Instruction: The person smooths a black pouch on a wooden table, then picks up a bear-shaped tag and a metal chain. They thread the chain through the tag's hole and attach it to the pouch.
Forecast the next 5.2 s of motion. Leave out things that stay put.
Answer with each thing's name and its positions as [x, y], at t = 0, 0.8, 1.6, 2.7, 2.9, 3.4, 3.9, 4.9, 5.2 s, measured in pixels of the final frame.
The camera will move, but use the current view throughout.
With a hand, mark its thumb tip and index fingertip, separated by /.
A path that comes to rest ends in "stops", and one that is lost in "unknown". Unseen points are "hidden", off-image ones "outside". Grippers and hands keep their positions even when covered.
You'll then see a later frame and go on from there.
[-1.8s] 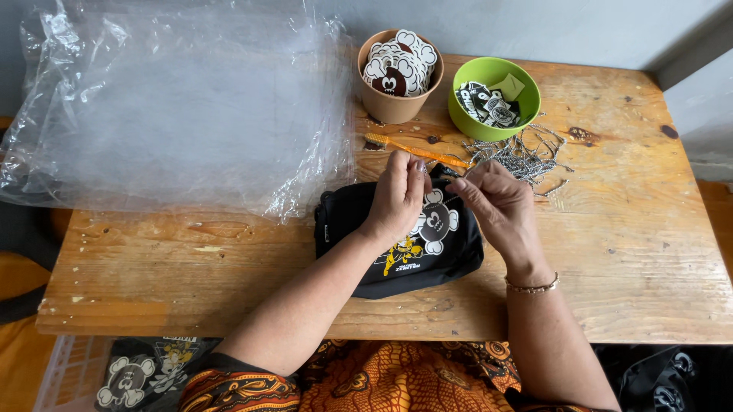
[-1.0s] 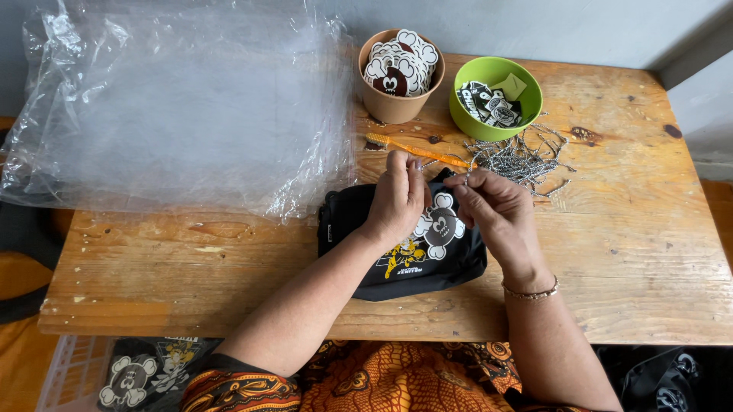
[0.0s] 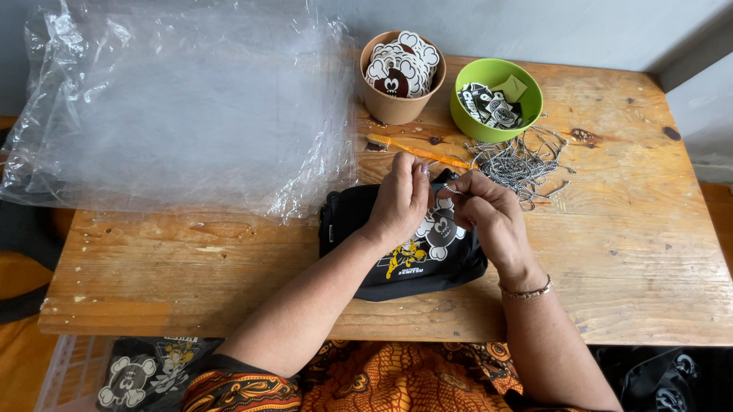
bear-shaped tag: [442, 227] [442, 226] [446, 231] [477, 242] [473, 240] [471, 249] [468, 245] [462, 239] [460, 230]
thin metal chain: [448, 190] [440, 185] [448, 184] [474, 184] [472, 185] [472, 180] [471, 185] [493, 202] [468, 186]
left hand: [422, 167]/[421, 173] [430, 170]/[435, 170] [433, 173]/[437, 171] [481, 262]/[485, 215] [475, 277]/[480, 217] [493, 257]/[484, 211] [473, 226]/[470, 229] [467, 212]/[471, 218] [451, 197]/[449, 215]
right hand: [462, 209]/[443, 197] [434, 192]/[440, 183] [443, 190]/[445, 192] [476, 172]/[474, 178] [478, 163]/[475, 172] [477, 173]/[474, 176] [496, 161]/[491, 164] [513, 144]/[508, 148] [473, 173]/[467, 182]

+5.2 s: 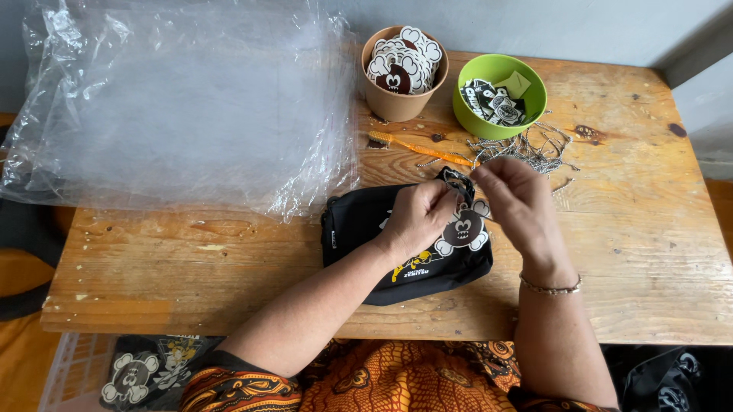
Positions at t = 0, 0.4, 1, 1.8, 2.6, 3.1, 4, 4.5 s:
bear-shaped tag: [463, 228] [462, 238] [465, 249] [457, 241] [450, 232] stops
thin metal chain: [471, 183] [463, 201] [465, 199] [457, 197] [455, 177] [454, 174] stops
left hand: [454, 194]/[452, 212] [459, 198]/[448, 211] [468, 215]/[453, 225] [442, 208]/[439, 187] [434, 185]/[443, 177] [446, 183]/[443, 178] [455, 178]/[450, 187] [447, 170]/[446, 172]
right hand: [476, 170]/[470, 179] [451, 182]/[451, 182] [462, 170]/[461, 175] [462, 179]/[459, 184] stops

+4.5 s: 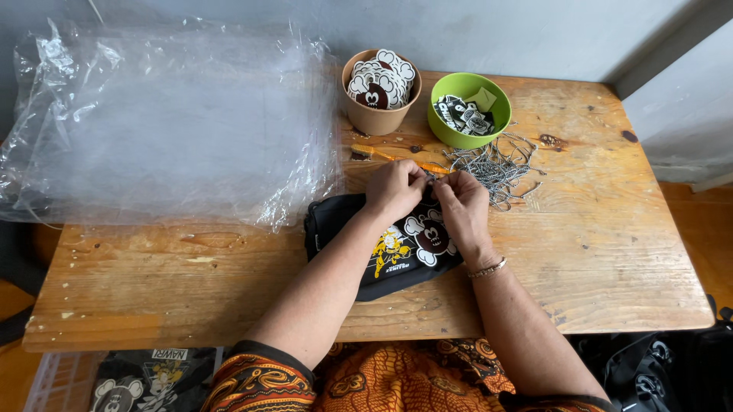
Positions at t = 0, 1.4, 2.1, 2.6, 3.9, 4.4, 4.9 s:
thin metal chain: [432, 179] [423, 176] [424, 174] [424, 175] [422, 171] stops
right hand: [438, 183]/[433, 187] [430, 186]/[429, 183] [428, 181]/[427, 184] [426, 187]/[428, 189] [424, 178]/[426, 177] stops

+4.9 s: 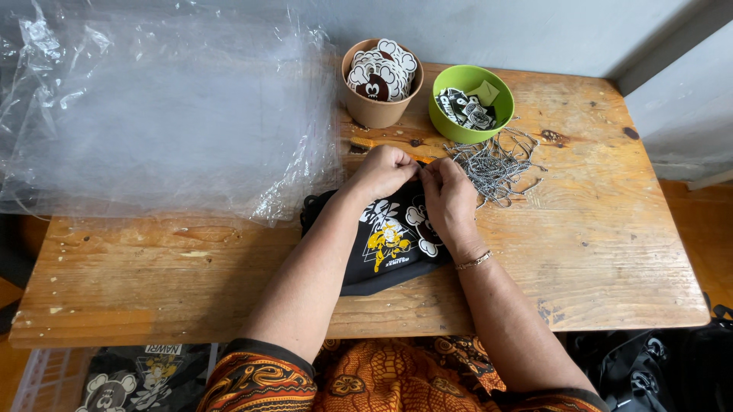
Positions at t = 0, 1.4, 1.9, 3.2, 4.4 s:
bear-shaped tag: [427, 229] [428, 228] [423, 223] [427, 225] [422, 212]
thin metal chain: [419, 167] [420, 176] [436, 169] [448, 184] [438, 146]
left hand: [416, 170]/[419, 169] [413, 146]/[416, 153] [434, 157]/[433, 159] [448, 201]/[446, 202] [435, 152]/[426, 169]
right hand: [423, 171]/[428, 174] [433, 164]/[431, 173] [429, 167]/[429, 177] [478, 156]/[457, 141] [438, 163]/[435, 148]

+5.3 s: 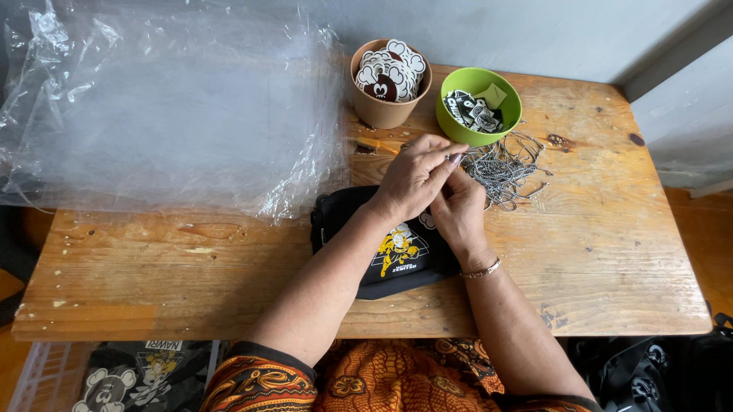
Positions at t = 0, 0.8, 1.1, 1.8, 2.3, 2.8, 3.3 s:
thin metal chain: [459, 157] [437, 169] [440, 170] [441, 167] [434, 168] [432, 167] [446, 167]
left hand: [457, 157]/[467, 146] [436, 167]/[452, 164] [438, 169]/[444, 166] [442, 158]/[443, 168] [435, 153]/[433, 165] [428, 148]/[427, 159] [444, 163]/[443, 169]
right hand: [427, 178]/[428, 183] [441, 173]/[439, 166] [449, 172]/[445, 165] [440, 169]/[447, 170] [436, 173]/[446, 182] [430, 177]/[436, 182] [443, 170]/[438, 177]

